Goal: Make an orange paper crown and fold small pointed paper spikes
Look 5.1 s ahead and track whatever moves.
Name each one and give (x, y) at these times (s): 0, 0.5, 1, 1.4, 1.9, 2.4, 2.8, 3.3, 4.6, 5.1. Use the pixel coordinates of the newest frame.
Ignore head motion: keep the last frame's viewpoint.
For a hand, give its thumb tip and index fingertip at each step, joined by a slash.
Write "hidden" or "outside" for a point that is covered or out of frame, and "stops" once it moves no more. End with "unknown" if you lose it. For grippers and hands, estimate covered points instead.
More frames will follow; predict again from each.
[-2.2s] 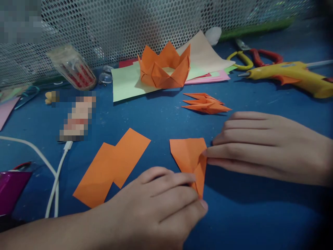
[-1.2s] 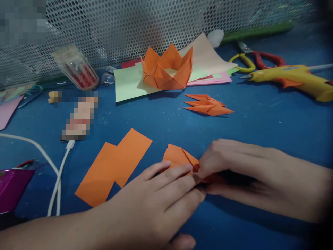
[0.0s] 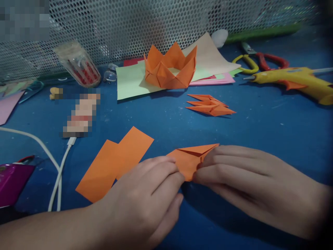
orange paper with pointed folds: (190, 160) (186, 156) (185, 156) (185, 156) (188, 155) (191, 156) (198, 167) (204, 179) (210, 176) (212, 175)
left hand: (182, 185)/(183, 181) (177, 184)/(183, 173) (177, 185)/(181, 180) (178, 183)/(178, 173) (176, 181)/(179, 170) (182, 186)/(192, 171) (183, 194)/(185, 173) (186, 190)/(185, 171) (190, 187)/(191, 168) (191, 184)/(194, 166)
right hand: (204, 171)/(196, 187) (193, 164)/(193, 174) (193, 165)/(195, 175) (196, 164)/(199, 170) (199, 159)/(197, 161) (199, 149)/(193, 155) (200, 154)/(193, 156) (199, 163)/(184, 144) (212, 155)/(197, 170) (227, 164)/(200, 177)

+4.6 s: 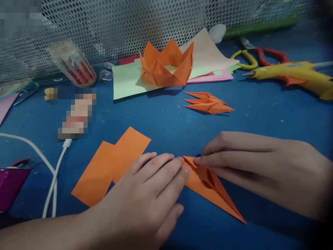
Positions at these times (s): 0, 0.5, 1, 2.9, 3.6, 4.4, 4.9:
orange paper with pointed folds: (206, 182) (208, 182) (210, 183) (211, 183) (207, 183) (209, 181) (205, 175)
left hand: (184, 196)/(187, 172) (184, 193)/(190, 170) (175, 188)/(191, 173) (177, 193)/(188, 173) (174, 192)/(189, 173) (175, 192)/(190, 173) (184, 196)/(187, 174)
right hand: (208, 160)/(193, 175) (224, 170)/(196, 182) (224, 166)/(199, 176) unknown

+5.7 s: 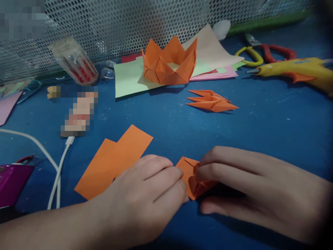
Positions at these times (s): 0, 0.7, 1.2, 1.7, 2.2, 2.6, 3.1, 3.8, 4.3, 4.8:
orange paper with pointed folds: (194, 177) (192, 176) (188, 171) (185, 171) (184, 168) (186, 166) (186, 165) (184, 165) (186, 174) (193, 171)
left hand: (189, 182)/(178, 194) (189, 185)/(180, 193) (177, 173)/(175, 191) (163, 168)/(173, 185) (164, 166)/(166, 187) (173, 184)/(177, 182) (174, 184)/(181, 172) (165, 193)/(176, 179) (170, 194)/(184, 185) (175, 200)/(189, 185)
right hand: (199, 199)/(197, 188) (194, 191)/(195, 199) (192, 178)/(194, 195) (190, 176)/(188, 189) (190, 173)/(184, 185) (196, 175)/(176, 184) (195, 178)/(182, 187) (188, 172)/(186, 189) (197, 176)/(174, 176) (189, 163)/(178, 163)

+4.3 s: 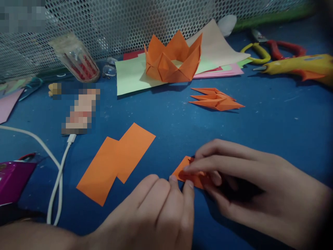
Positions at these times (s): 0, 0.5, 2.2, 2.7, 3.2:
orange paper with pointed folds: (193, 175) (200, 172) (215, 175) (219, 176) (224, 174)
left hand: (175, 196)/(190, 186) (182, 203)/(195, 186) (179, 188)/(197, 170) (175, 188)/(198, 169) (179, 185)/(197, 168)
right hand: (204, 177)/(181, 178) (196, 164)/(184, 164) unknown

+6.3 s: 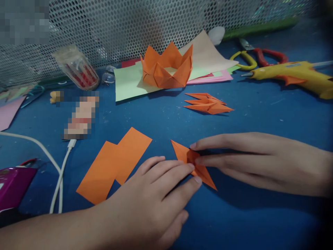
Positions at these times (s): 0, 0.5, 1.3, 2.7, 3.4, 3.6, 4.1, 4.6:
orange paper with pointed folds: (193, 160) (187, 162) (189, 168) (185, 165) (184, 163) (187, 162) (183, 167) (185, 166)
left hand: (182, 197)/(199, 181) (177, 186)/(187, 165) (183, 170)/(174, 179) (164, 161)/(171, 173) (172, 161)/(172, 176) (165, 161)/(167, 177) (157, 160)/(164, 175) (164, 164)/(166, 174)
right hand: (208, 159)/(187, 165) (208, 168)/(189, 174) (198, 172)/(197, 183) (193, 163)/(183, 178) (196, 167)/(184, 175) (192, 187)/(189, 175) (193, 167)/(197, 185) (196, 175)/(189, 185)

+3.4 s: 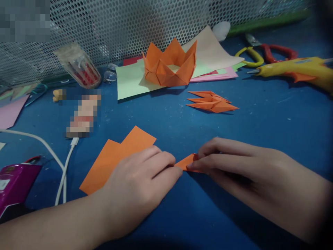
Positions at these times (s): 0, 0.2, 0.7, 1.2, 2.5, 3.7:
orange paper with pointed folds: (188, 162) (190, 161) (187, 166) (189, 165) (191, 173) hidden
left hand: (176, 159)/(175, 175) (169, 160)/(170, 176) (160, 159)/(167, 173) (166, 163)/(169, 172) (172, 164)/(177, 175) (181, 170)/(174, 179)
right hand: (201, 167)/(188, 174) (196, 187)/(192, 174) (198, 166)/(201, 184) (200, 174)/(192, 184) (195, 163)/(186, 171) (201, 175)/(194, 186)

